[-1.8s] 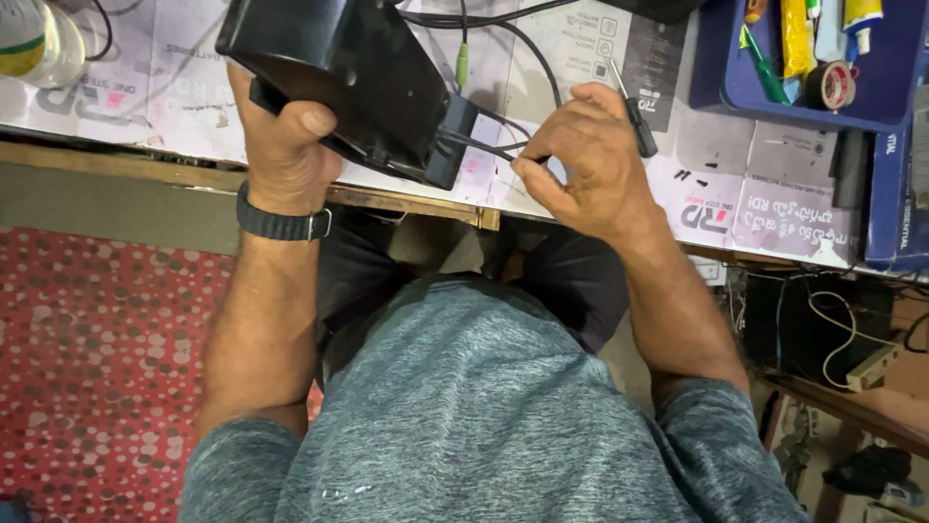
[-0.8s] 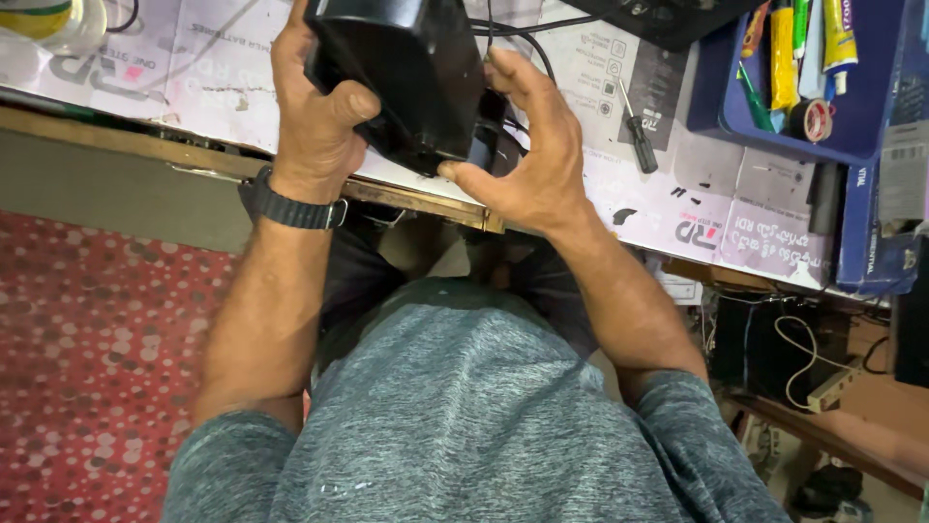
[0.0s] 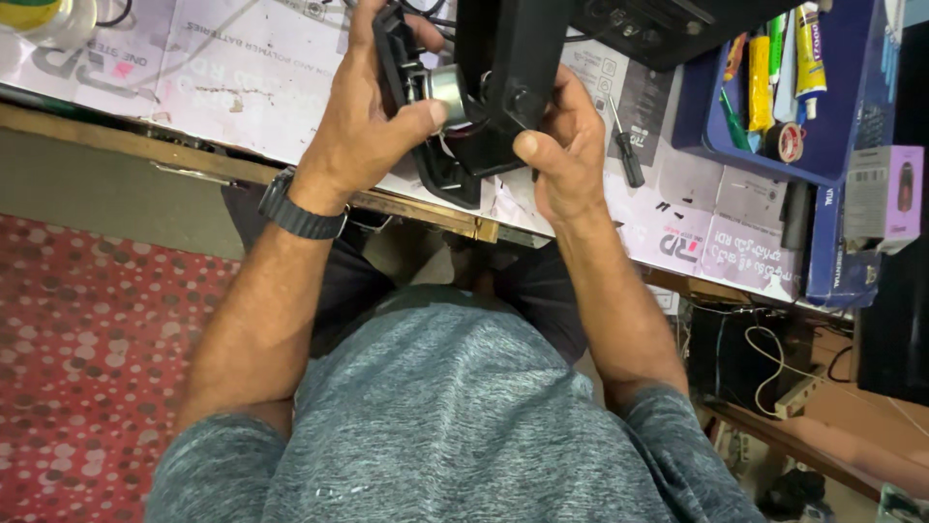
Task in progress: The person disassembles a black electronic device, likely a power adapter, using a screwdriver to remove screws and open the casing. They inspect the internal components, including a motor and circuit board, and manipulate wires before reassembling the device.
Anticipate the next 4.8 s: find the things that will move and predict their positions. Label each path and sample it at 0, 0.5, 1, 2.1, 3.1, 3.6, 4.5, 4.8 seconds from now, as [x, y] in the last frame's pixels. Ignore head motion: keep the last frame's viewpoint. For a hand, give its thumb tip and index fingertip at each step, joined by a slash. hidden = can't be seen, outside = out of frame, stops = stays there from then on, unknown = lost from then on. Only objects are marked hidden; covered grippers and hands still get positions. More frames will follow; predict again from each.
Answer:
black speaker housing with circuit board: [508, 70] [532, 65] [553, 62] [583, 73] [552, 61] [543, 68] [541, 108] [533, 116]
black front panel with speaker driver: [421, 102] [399, 96] [385, 95] [382, 108] [392, 92] [397, 90] [395, 102] [396, 106]
small black knob: [520, 102] [558, 100] hidden hidden hidden hidden hidden hidden
left hand: [442, 117]/[402, 1] [435, 141]/outside [409, 139]/outside [395, 140]/outside [415, 125]/outside [420, 114]/outside [422, 140]/outside [421, 141]/outside
right hand: [521, 141]/[525, 61] [551, 144]/[526, 65] [561, 158]/[530, 77] [539, 138]/[502, 76] [533, 181]/[514, 98] [520, 175]/[503, 107] [515, 187]/[498, 108] [505, 189]/[481, 103]

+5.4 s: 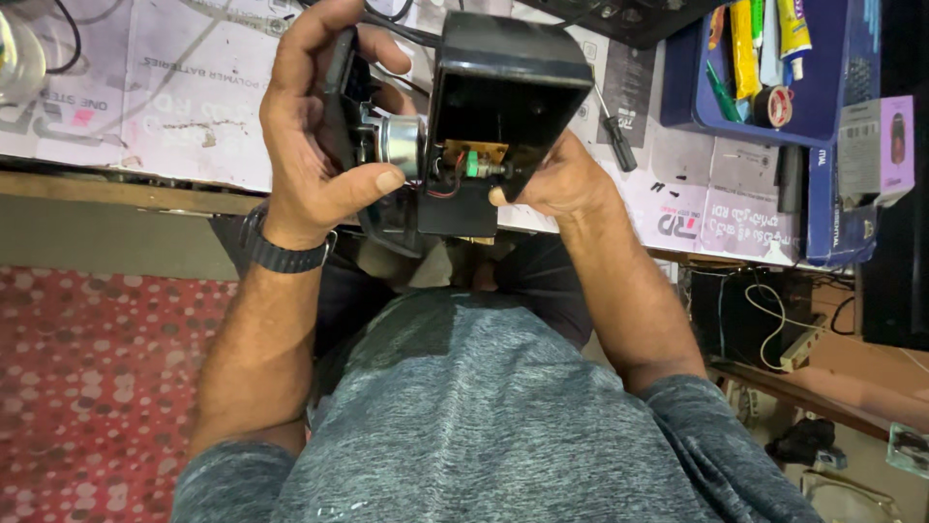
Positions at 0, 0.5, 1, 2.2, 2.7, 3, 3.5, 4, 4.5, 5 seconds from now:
black speaker housing with circuit board: [496, 116] [494, 111] [464, 91] [440, 75] [434, 68] [439, 56] [448, 43] [448, 49] [457, 62] [467, 68]
small black knob: hidden hidden [520, 154] [507, 137] [505, 131] [508, 109] hidden hidden hidden hidden
left hand: [400, 178]/[349, 2] [409, 180]/[357, 6] [400, 154]/outside [394, 117]/[382, 4] [395, 114]/[389, 1] [385, 104]/[378, 11] [373, 110]/[365, 7] [384, 112]/[369, 19] [399, 138]/[365, 21] [401, 148]/[369, 25]
right hand: [495, 203]/[477, 119] [502, 203]/[483, 139] [503, 199]/[472, 107] [500, 191]/[463, 68] [499, 186]/[472, 63] [502, 164]/[467, 54] [510, 139]/[456, 50] [509, 143]/[453, 55] [504, 160]/[457, 73] [504, 164]/[458, 89]

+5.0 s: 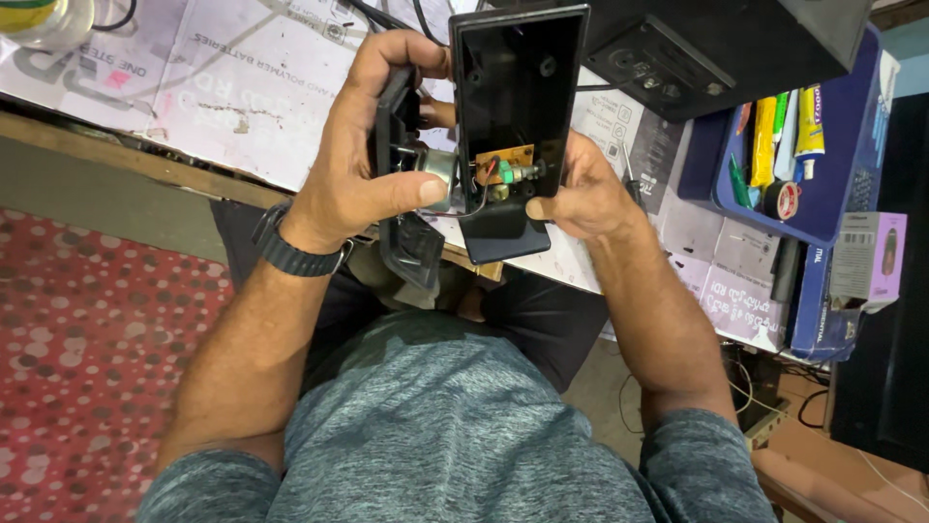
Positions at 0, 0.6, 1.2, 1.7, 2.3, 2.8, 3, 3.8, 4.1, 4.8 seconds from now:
black speaker housing with circuit board: [514, 119] [510, 124] [506, 121] [482, 109] [484, 97] [503, 112] [509, 109] [501, 102] [512, 99] [508, 98]
black front panel with speaker driver: [409, 177] [407, 179] [405, 177] [408, 180] [420, 172] [418, 165] [419, 161] [413, 154] [434, 137] [419, 154]
small black knob: hidden hidden hidden [547, 169] [550, 144] hidden hidden hidden hidden hidden
left hand: [441, 189]/[431, 64] [438, 191]/[434, 64] [441, 186]/[434, 61] [444, 178]/[441, 42] [428, 135]/[462, 48] [454, 120]/[457, 55] [453, 112]/[458, 49] [463, 119]/[466, 63] [477, 95]/[487, 36] [468, 113]/[495, 45]
right hand: [528, 212]/[496, 131] [526, 215]/[496, 135] [526, 212]/[497, 126] [526, 207]/[527, 104] [523, 189]/[522, 86] [533, 194]/[523, 86] [534, 190]/[526, 84] [524, 191]/[526, 93] [530, 168]/[542, 79] [544, 186]/[565, 129]

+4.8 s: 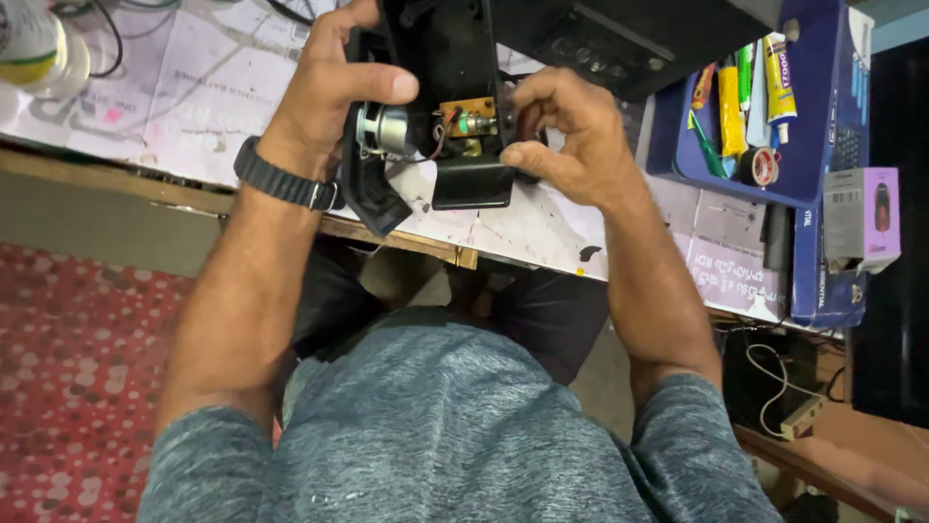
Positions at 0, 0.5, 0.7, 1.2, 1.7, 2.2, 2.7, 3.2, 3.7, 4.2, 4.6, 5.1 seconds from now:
black speaker housing with circuit board: [450, 76] [452, 87] [449, 94] [453, 102] [463, 103] [458, 102] [448, 98] [440, 97] [426, 101] [447, 105] [448, 112] [462, 111]
black front panel with speaker driver: [373, 134] [378, 141] [376, 143] [377, 148] [384, 150] [385, 151] [378, 148] [372, 152] [363, 166] [382, 156] [386, 160] [391, 160]
small black knob: hidden [512, 144] [511, 153] [510, 158] [523, 160] [542, 167] [570, 178] [673, 171] [649, 209] [670, 216] [665, 200] [665, 200]
left hand: [408, 89]/[427, 28] [402, 107]/[419, 47] [397, 113]/[404, 38] [404, 118]/[420, 55] [412, 121]/[421, 54] [403, 123]/[406, 42] [397, 115]/[408, 49] [382, 118]/[401, 45] [369, 131]/[386, 41] [393, 119]/[408, 28] [394, 131]/[429, 44] [405, 132]/[422, 58]
right hand: [502, 156]/[514, 101] [510, 165]/[523, 126] [510, 179]/[522, 138] [513, 178]/[532, 152] [526, 179]/[540, 154] [550, 181]/[547, 158] [569, 195]/[565, 162] [671, 184]/[684, 169] [649, 224]/[660, 199] [675, 228]/[686, 196] [532, 237]/[565, 178] [496, 225]/[542, 162]

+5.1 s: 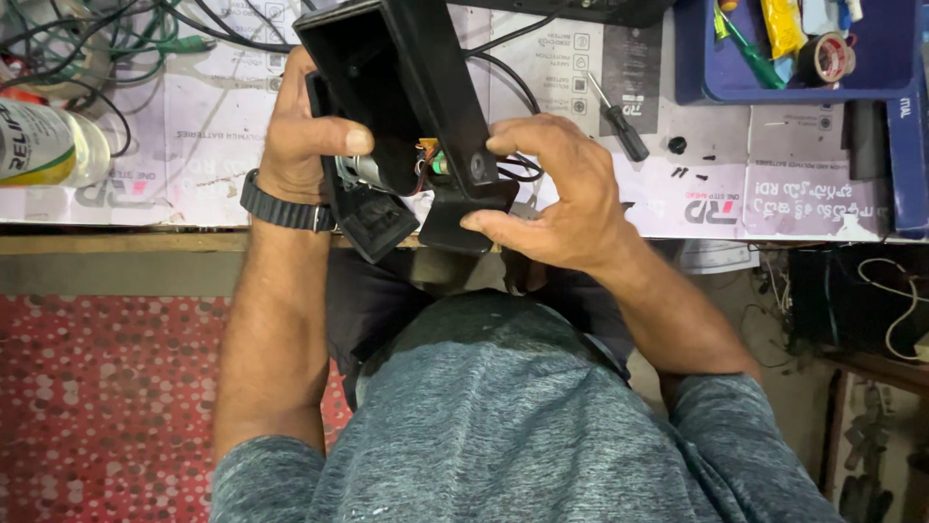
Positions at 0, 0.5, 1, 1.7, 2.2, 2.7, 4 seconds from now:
black speaker housing with circuit board: [409, 105] [422, 93] [411, 91] [413, 88] [422, 82] [425, 94] [433, 111]
black-handled screwdriver: [617, 121] [617, 121] [614, 123] [612, 126] [625, 115] [570, 149] [616, 107]
left hand: [359, 139]/[362, 55] [369, 119]/[386, 49] [363, 99]/[377, 43] [367, 99]/[381, 57] [380, 94]/[390, 63] [379, 100]/[382, 74] [372, 110]/[372, 58]
right hand: [473, 218]/[502, 142] [483, 179]/[503, 116] [551, 134]/[555, 105] [611, 146]/[627, 134] [631, 132]/[641, 123] [592, 152]/[618, 134] [618, 125]/[631, 97]

